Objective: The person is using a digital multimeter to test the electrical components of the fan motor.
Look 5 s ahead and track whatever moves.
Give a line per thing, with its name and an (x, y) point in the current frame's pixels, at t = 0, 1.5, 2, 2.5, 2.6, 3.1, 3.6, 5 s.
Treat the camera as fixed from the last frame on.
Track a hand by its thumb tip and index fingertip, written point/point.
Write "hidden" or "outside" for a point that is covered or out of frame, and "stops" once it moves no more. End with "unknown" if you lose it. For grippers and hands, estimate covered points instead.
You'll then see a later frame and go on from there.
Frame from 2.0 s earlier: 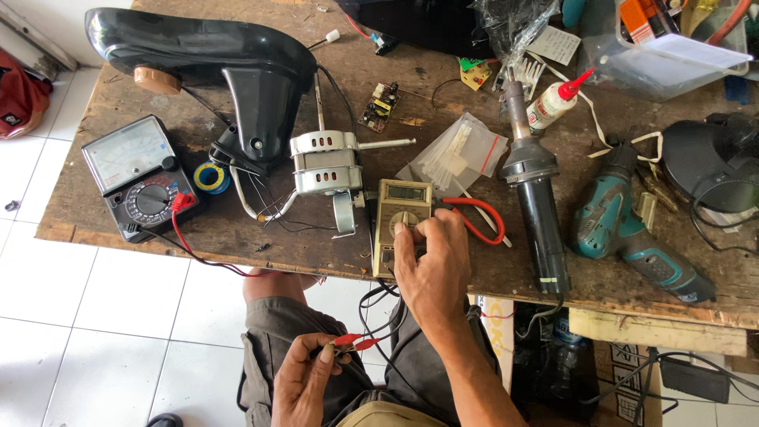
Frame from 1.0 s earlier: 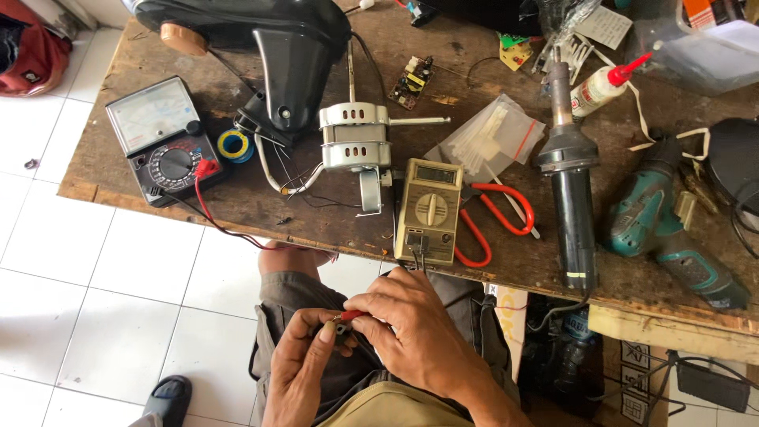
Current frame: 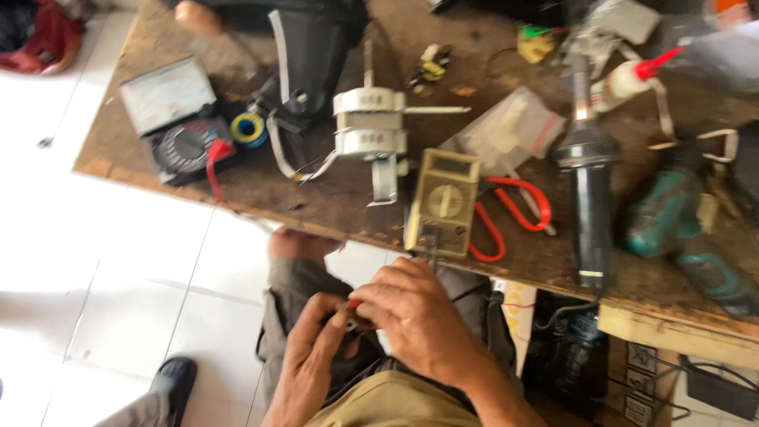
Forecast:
small black capacitor: (351, 324) hidden (354, 294) (348, 298) stops
red alligator clip test lead: (355, 304) hidden (381, 287) (377, 290) (375, 290) (374, 289) stops
left hand: (343, 319)/(347, 334) (354, 309)/(361, 317) (349, 303)/(359, 291) (359, 306)/(361, 298) (359, 306)/(363, 294) (359, 306)/(362, 289) (357, 307)/(358, 292) (367, 317)/(338, 272)
right hand: (355, 310)/(352, 305) (373, 324)/(353, 295) (382, 305)/(367, 270) (379, 302)/(374, 297) (380, 302)/(376, 299) (376, 302)/(372, 299) (372, 301)/(367, 291) (369, 299)/(366, 294)

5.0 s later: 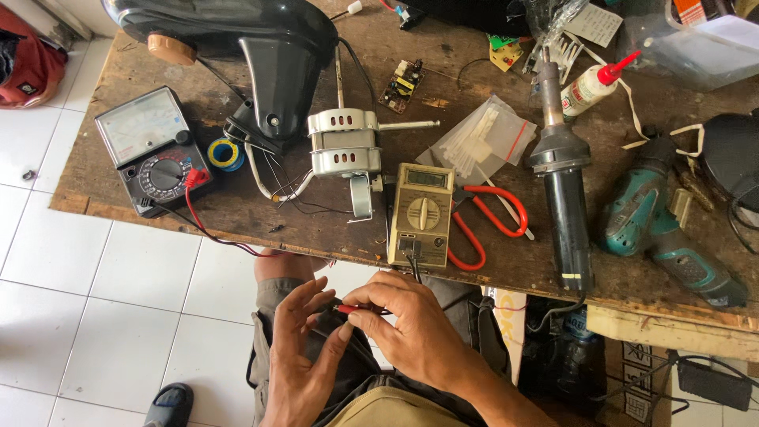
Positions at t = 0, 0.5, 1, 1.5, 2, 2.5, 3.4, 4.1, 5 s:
red alligator clip test lead: hidden hidden hidden (369, 322) (366, 317) (352, 327) stops
left hand: (349, 335)/(318, 291) (346, 338)/(346, 318) (336, 338)/(346, 319) (330, 328)/(338, 316) (328, 323)/(327, 321) (323, 320)/(326, 318) stops
right hand: (347, 318)/(344, 313) (353, 308)/(346, 303) (349, 312)/(342, 300) (361, 337)/(365, 321) (360, 332)/(358, 314) (352, 333)/(353, 321) (355, 329)/(356, 312) stops

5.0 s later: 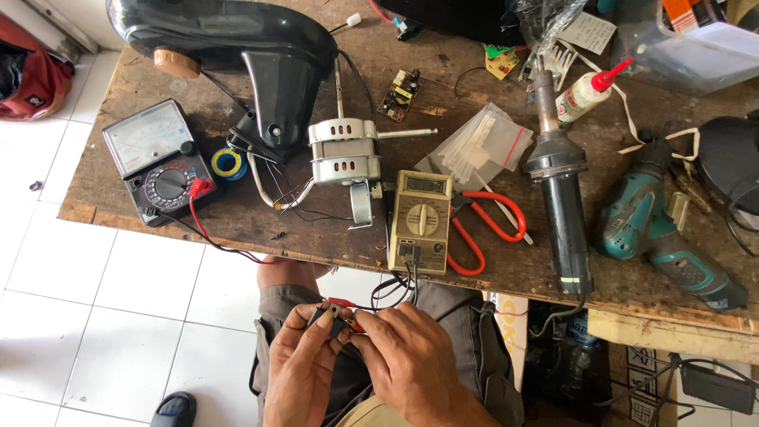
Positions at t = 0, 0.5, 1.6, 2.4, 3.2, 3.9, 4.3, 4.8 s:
red-handled scissors: (474, 221) (474, 221) (474, 221) (474, 221) (474, 221) (467, 220) (480, 211) (504, 206)
small black capacitor: (330, 319) (327, 320) (326, 324) (331, 287) (395, 218) (378, 211) stops
red alligator clip test lead: (340, 302) (336, 304) (343, 317) (359, 285) (411, 212) (388, 204) stops
red alligator clip test lead: (356, 326) (359, 326) (366, 315) hidden (365, 305) stops
thin black motor wire: (323, 216) (323, 216) (323, 216) (323, 216) (304, 196) (323, 173) (317, 175) (315, 172)
left hand: (326, 324)/(325, 322) (320, 326)/(325, 322) (328, 325)/(336, 318) (341, 298)/(343, 284) (303, 217)/(299, 197) (322, 184)/(321, 180) (310, 185)/(310, 179) (306, 186)/(308, 176)
right hand: (355, 335)/(355, 319) (360, 332)/(364, 330) (349, 329)/(340, 299) (361, 309)/(354, 280) (410, 240)/(413, 218) (473, 235)/(480, 202) (508, 226)/(498, 196) (481, 234)/(517, 181)

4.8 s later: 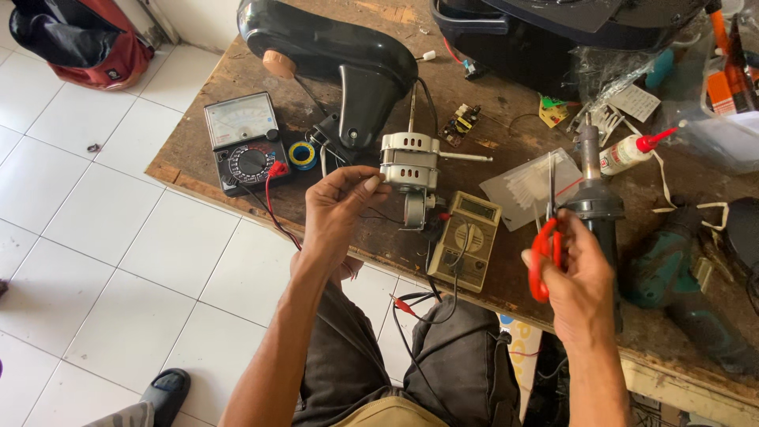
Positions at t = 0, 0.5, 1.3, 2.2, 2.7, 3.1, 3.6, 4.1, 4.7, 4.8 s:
red-handled scissors: (548, 237) (464, 230) (416, 207) (413, 196) (413, 195) (411, 190) (409, 186) (458, 136) (404, 188) (404, 188)
thin black motor wire: (381, 177) (381, 175) (379, 174) (376, 168) (377, 169) (379, 164) (380, 161) (382, 165) (374, 165) (373, 164)
left hand: (377, 186)/(378, 178) (377, 182)/(380, 176) (376, 179)/(380, 179) (382, 176)/(385, 183) (384, 175)/(387, 182) (379, 173)/(384, 173) (379, 169)/(381, 170) (378, 176)/(382, 173) (378, 170)/(386, 177) (376, 170)/(385, 178)
right hand: (522, 259)/(562, 218) (440, 252)/(467, 208) (408, 222)/(413, 193) (411, 213)/(421, 178) (412, 210)/(420, 176) (406, 203)/(420, 174) (412, 198)/(423, 168) (429, 146)/(467, 120) (407, 201)/(417, 172) (407, 201)/(417, 171)

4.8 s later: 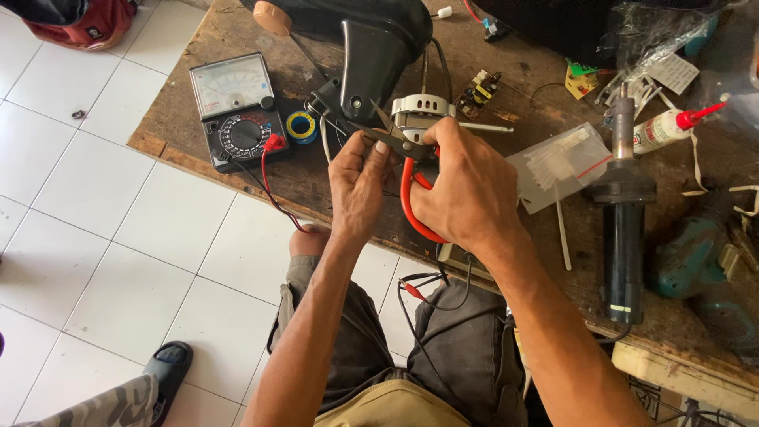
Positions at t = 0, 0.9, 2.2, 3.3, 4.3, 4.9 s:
red-handled scissors: (417, 168) (419, 163) (483, 150) (423, 173) (422, 172) (421, 167)
left hand: (384, 146)/(393, 155) (387, 142)/(394, 146) (373, 156)/(375, 148) (390, 155)/(389, 150) (391, 153)/(392, 156) (393, 148)/(394, 152)
right hand: (418, 181)/(430, 148) (425, 178)/(431, 146) (464, 158)/(493, 137) (431, 192)/(434, 153) (434, 190)/(435, 155) (428, 180)/(435, 155)

